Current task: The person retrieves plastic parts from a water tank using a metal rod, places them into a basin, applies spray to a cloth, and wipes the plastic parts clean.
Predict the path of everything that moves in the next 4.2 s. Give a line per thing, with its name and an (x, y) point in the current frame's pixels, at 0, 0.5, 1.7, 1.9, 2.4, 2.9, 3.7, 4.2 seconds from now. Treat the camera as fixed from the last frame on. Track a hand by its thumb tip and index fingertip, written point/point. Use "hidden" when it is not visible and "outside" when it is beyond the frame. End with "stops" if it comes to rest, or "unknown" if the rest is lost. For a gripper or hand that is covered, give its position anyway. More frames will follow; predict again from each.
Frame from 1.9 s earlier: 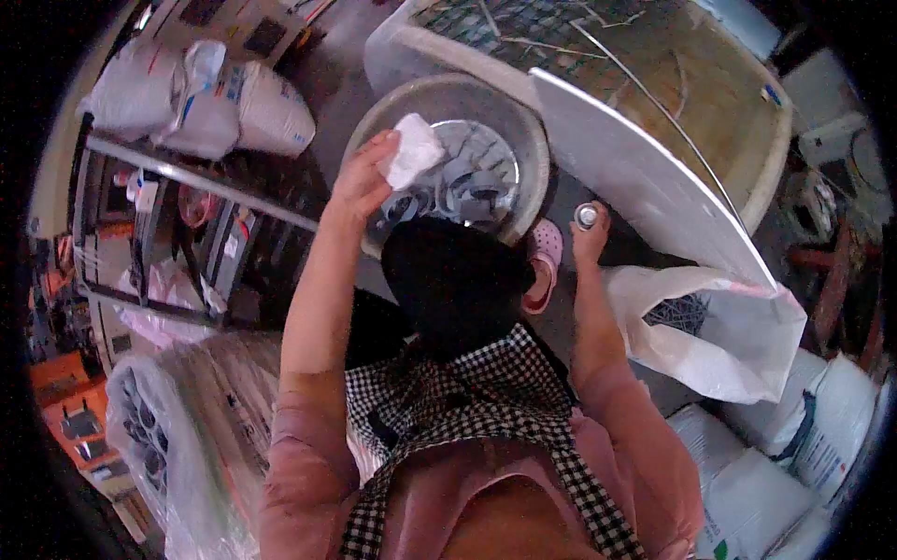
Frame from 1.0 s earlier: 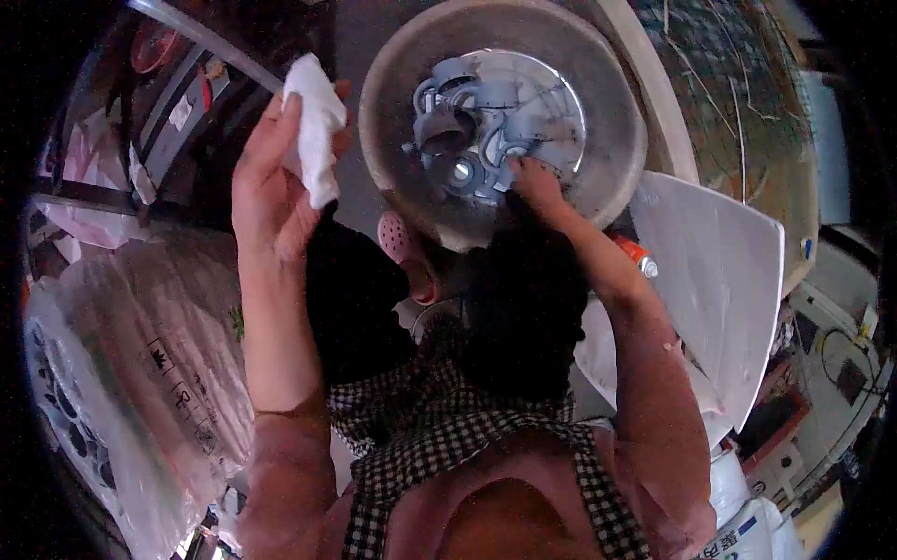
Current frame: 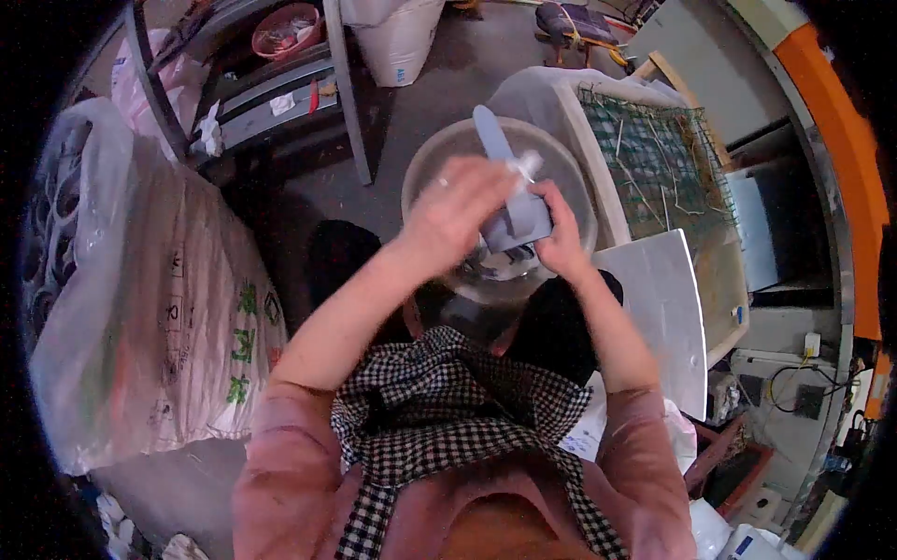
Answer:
white cloth: (523, 169) (426, 123) (417, 148) (438, 149) (437, 176) (526, 174) (307, 169) (410, 153)
gray plastic jug top with handle: (516, 213) (509, 242) (531, 185) (536, 184) (542, 192) (532, 209) hidden hidden
left hand: (474, 194)/(500, 169) (414, 162)/(437, 128) (404, 156)/(415, 133) (423, 163)/(434, 139) (411, 210)/(440, 182) (474, 212)/(520, 188) (300, 172)/(299, 152) (402, 157)/(407, 144)
right hand: (533, 228)/(528, 193) (532, 256)/(521, 223) (544, 206)/(514, 179) (545, 204)/(518, 178) (554, 220)/(550, 180) (547, 230)/(547, 178) (423, 81)/(427, 56) (434, 198)/(443, 167)

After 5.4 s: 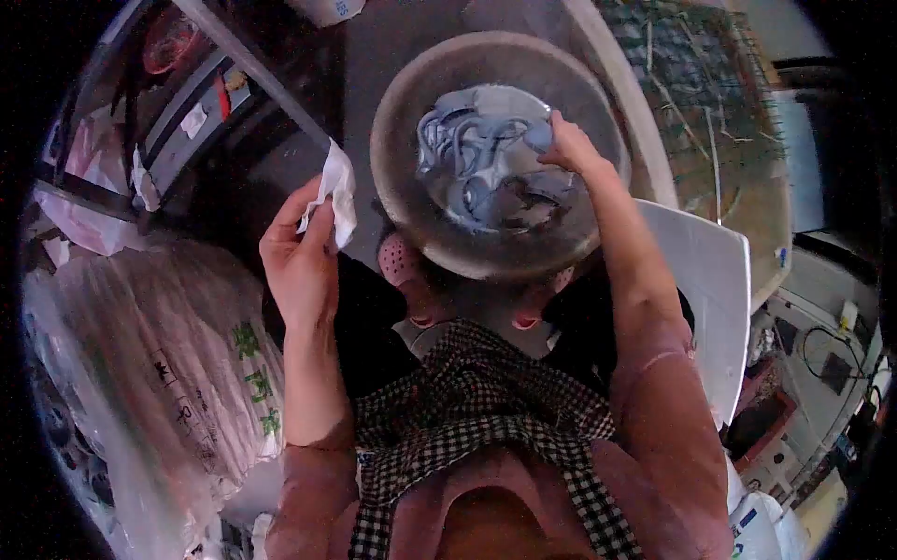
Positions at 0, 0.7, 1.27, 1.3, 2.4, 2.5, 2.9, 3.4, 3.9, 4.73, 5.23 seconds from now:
white cloth: (336, 193) (526, 314) (407, 346) (432, 372) (571, 377) (559, 384) (503, 357) (440, 348) (457, 360) (554, 369) (252, 420)
gray plastic jug top with handle: (533, 136) (538, 207) (535, 243) (533, 239) (571, 252) (566, 262) (575, 239) (564, 257) (580, 260) (542, 246) (284, 337)
left hand: (325, 204)/(327, 179) (481, 347)/(521, 333) (360, 374)/(371, 374) (378, 387)/(401, 397) (531, 395)/(573, 395) (526, 406)/(559, 398) (490, 385)/(501, 371) (436, 378)/(440, 372) (433, 384)/(457, 386) (522, 403)/(562, 400) (272, 427)/(247, 421)
right hand: (543, 161)/(551, 126) (484, 256)/(539, 232) (498, 284)/(565, 243) (495, 285)/(563, 240) (572, 294)/(516, 263) (572, 298)/(513, 265) (545, 280)/(518, 240) (568, 286)/(536, 243) (584, 291)/(545, 246) (543, 297)/(492, 272) (302, 396)/(269, 290)

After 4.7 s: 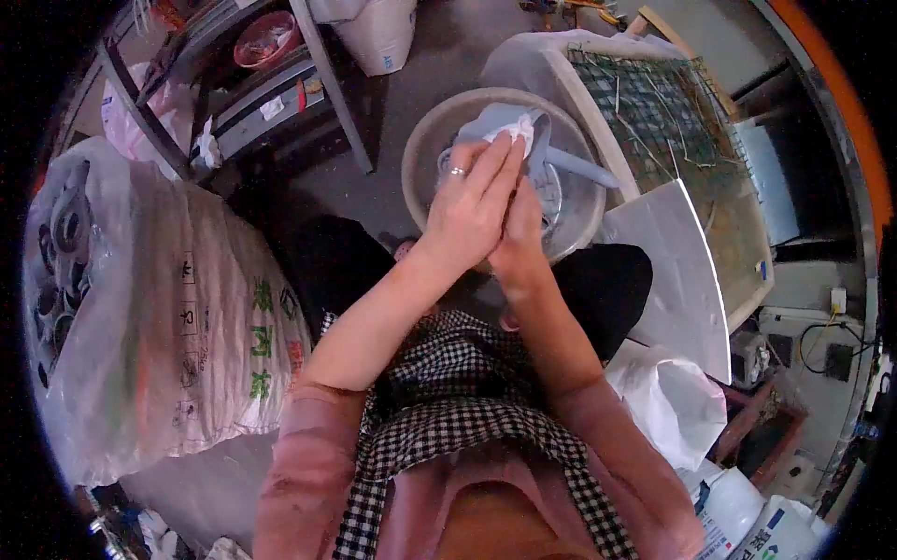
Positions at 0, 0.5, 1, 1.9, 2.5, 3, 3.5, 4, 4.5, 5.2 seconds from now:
white cloth: (514, 134) (300, 216) (342, 170) (404, 113) (472, 106) (512, 109) (418, 120) (485, 106) (500, 147) (459, 139)
gray plastic jug top with handle: (513, 134) (405, 83) hidden hidden hidden hidden hidden hidden hidden hidden
gray plastic jug top with handle: hidden hidden hidden (548, 109) (550, 147) (562, 153) (566, 156) (545, 153) (556, 167) (536, 130)
left hand: (505, 195)/(522, 153) (308, 236)/(301, 207) unknown
right hand: (518, 170)/(487, 155) (402, 100)/(392, 88) unknown

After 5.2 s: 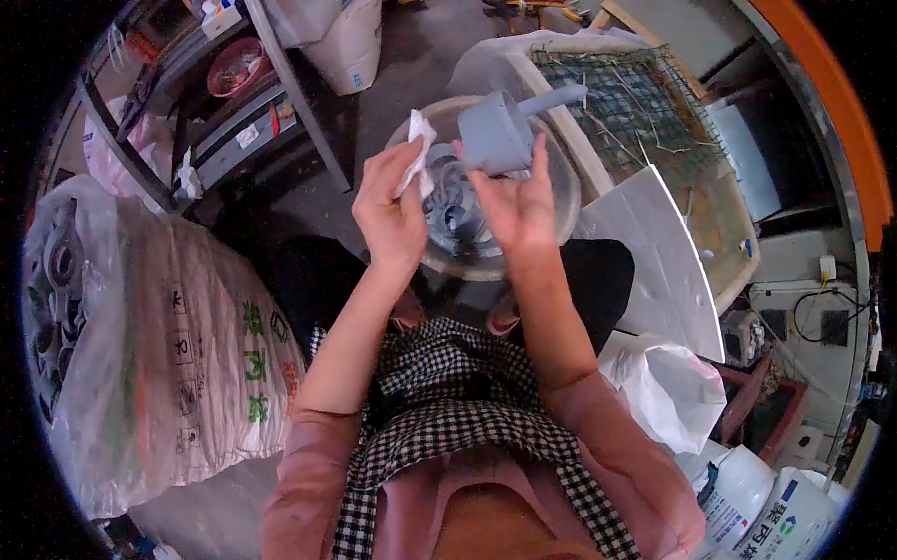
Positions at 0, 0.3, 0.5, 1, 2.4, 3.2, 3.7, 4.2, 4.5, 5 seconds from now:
white cloth: (419, 151) (498, 126) (496, 127) (460, 133) hidden (369, 140) (430, 124) (449, 120) (382, 121) (367, 151)
gray plastic jug top with handle: hidden hidden hidden hidden hidden (472, 170) (443, 129) (479, 133) (488, 125) (468, 129)
left hand: (409, 176)/(418, 142) (487, 182)/(498, 137) (487, 188)/(504, 147) (463, 186)/(470, 148) unknown
right hand: (546, 139)/(501, 124) (541, 140)/(479, 132) (540, 143)/(480, 138) (535, 141)/(499, 129) unknown

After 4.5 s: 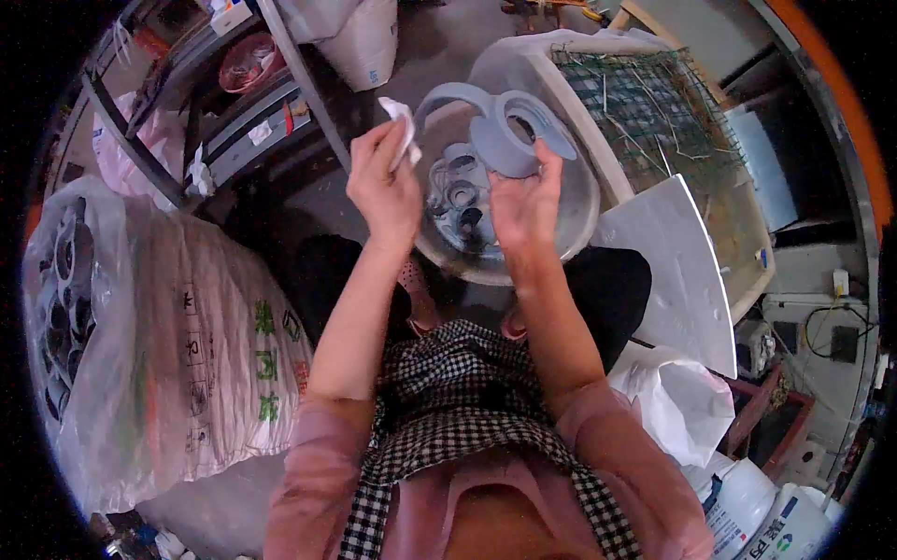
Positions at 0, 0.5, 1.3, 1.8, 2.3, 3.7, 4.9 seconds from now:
white cloth: (401, 127) (385, 159) (473, 124) (425, 109) (452, 131) (499, 195) (423, 153)
gray plastic jug top with handle: (513, 134) (493, 139) (494, 148) (495, 144) (504, 151) (504, 152) (493, 169)
left hand: (414, 159)/(417, 125) (383, 177)/(383, 152) (488, 191)/(486, 145) (423, 173)/(434, 124) (460, 194)/(455, 149) (473, 240)/(499, 206) (405, 203)/(423, 161)
right hand: (539, 138)/(520, 126) (487, 181)/(526, 146) (481, 186)/(495, 149) (479, 185)/(504, 146) (483, 194)/(489, 158) (512, 168)/(521, 148) (490, 190)/(503, 154)

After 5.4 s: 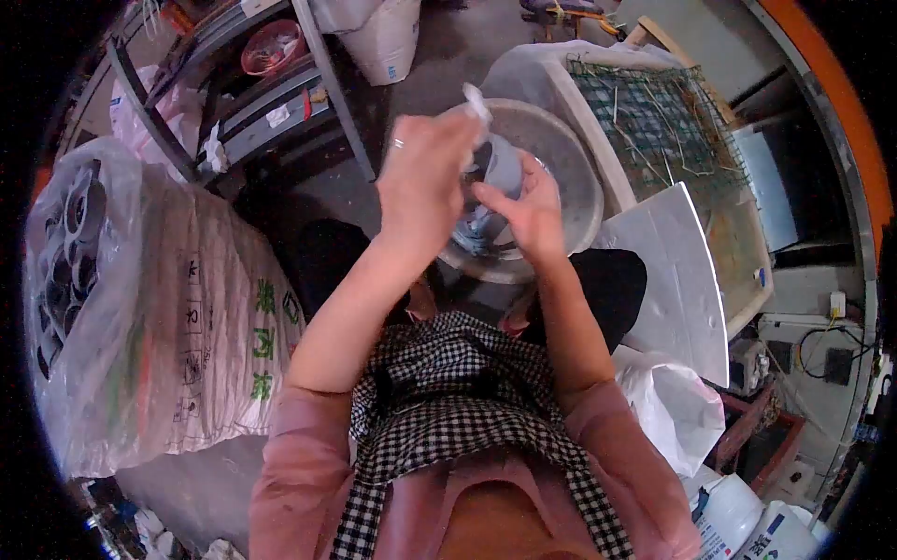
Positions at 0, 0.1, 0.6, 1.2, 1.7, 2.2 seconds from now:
white cloth: (476, 112) (499, 145) (447, 122) (398, 113) (409, 95) (392, 123)
gray plastic jug top with handle: (498, 168) (505, 162) (538, 148) (524, 150) (524, 166) (585, 157)
left hand: (458, 167)/(479, 126) (463, 189)/(498, 153) (417, 193)/(446, 157) (387, 138)/(396, 103) (393, 131)/(408, 88) (381, 161)/(387, 119)
right hand: (475, 190)/(490, 153) (476, 190)/(509, 149) (542, 167)/(560, 142) (573, 159)/(547, 141) (549, 188)/(553, 152) (616, 183)/(605, 152)

